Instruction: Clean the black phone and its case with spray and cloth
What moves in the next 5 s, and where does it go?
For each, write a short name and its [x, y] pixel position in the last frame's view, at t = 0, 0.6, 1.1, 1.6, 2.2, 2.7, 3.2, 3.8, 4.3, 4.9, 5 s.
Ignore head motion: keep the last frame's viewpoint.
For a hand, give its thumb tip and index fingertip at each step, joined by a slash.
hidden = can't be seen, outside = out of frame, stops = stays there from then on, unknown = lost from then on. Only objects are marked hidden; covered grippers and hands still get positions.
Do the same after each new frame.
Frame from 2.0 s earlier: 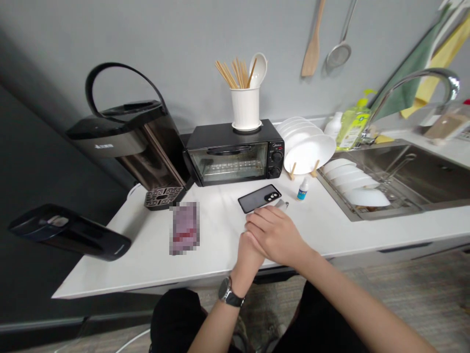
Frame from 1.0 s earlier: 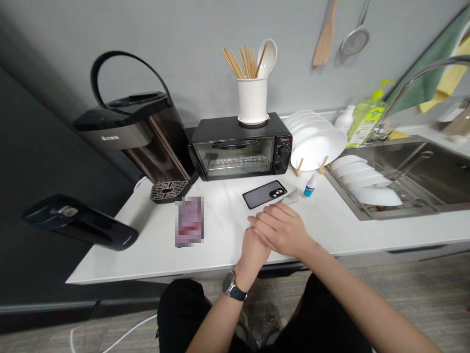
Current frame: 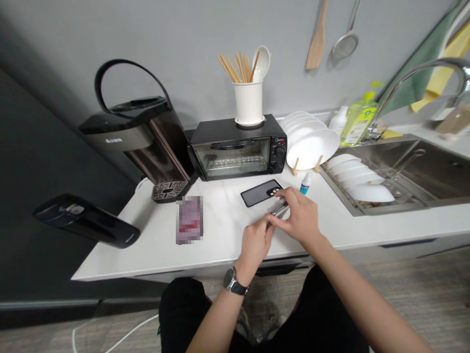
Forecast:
black phone: [279, 211] [272, 219] [278, 211] [276, 216] [277, 209] [277, 227] [278, 228] [274, 226] [283, 219] [277, 224] [277, 223]
light grey cleaning cloth: [278, 208] [259, 209] [250, 230] [268, 216] [253, 238] [287, 219] [286, 223] [302, 215] [286, 222] [266, 229] [290, 217]
left hand: [267, 226]/[270, 227] [269, 223]/[271, 225] [268, 227]/[272, 229] [270, 229]/[273, 228] [270, 230]/[273, 232] [278, 231]/[277, 235] [274, 235]/[278, 236] [269, 233]/[272, 236] [266, 233]/[269, 238] [270, 234]/[269, 240] [271, 233]/[272, 234]
right hand: [265, 212]/[268, 202] [262, 208]/[258, 205] [254, 207]/[261, 215] [262, 196]/[267, 207] [249, 214]/[260, 220] [298, 196]/[302, 215] [285, 211]/[281, 211] [275, 218]/[269, 212] [264, 227]/[256, 214] [276, 216]/[270, 213] [286, 208]/[282, 209]

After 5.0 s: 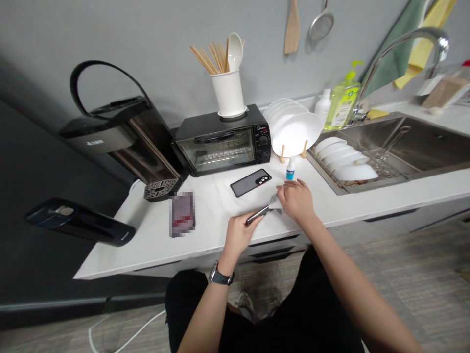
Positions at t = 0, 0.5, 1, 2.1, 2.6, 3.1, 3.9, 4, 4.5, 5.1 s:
light grey cleaning cloth: [275, 203] [260, 212] [249, 228] [274, 205] [265, 202] [239, 220] [296, 188] [298, 185] [273, 202] [245, 221]
left hand: [258, 219]/[260, 220] [256, 220]/[258, 226] [255, 222]/[256, 230] [260, 216]/[260, 222] [261, 210]/[265, 212] unknown
right hand: [271, 194]/[268, 196] [265, 200]/[259, 198] [255, 207]/[253, 207] [277, 188]/[264, 198] [266, 183]/[245, 191] [237, 197]/[246, 206] [292, 186]/[298, 189] [295, 183]/[303, 191] [270, 203]/[276, 206] [248, 243]/[240, 226]

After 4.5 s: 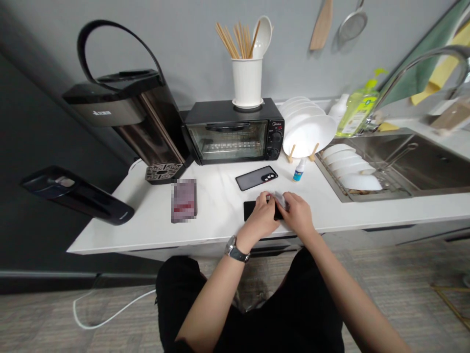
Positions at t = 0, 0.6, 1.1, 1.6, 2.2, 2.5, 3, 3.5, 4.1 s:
light grey cleaning cloth: [278, 200] [249, 215] [251, 215] [255, 214] [286, 201] [253, 212] [286, 199] [258, 209] [302, 200]
left hand: [277, 220]/[278, 200] [248, 226]/[242, 193] [249, 226]/[244, 194] [249, 228]/[243, 195] [252, 228]/[245, 194] [249, 226]/[244, 195] [251, 227]/[244, 195] [246, 227]/[240, 198] [260, 215]/[262, 188]
right hand: [275, 201]/[280, 205] [250, 237]/[243, 220] [252, 238]/[248, 219] [254, 238]/[253, 217] [270, 226]/[274, 206] [249, 240]/[252, 214] [267, 225]/[275, 202] [256, 241]/[257, 213] [297, 216]/[305, 195]

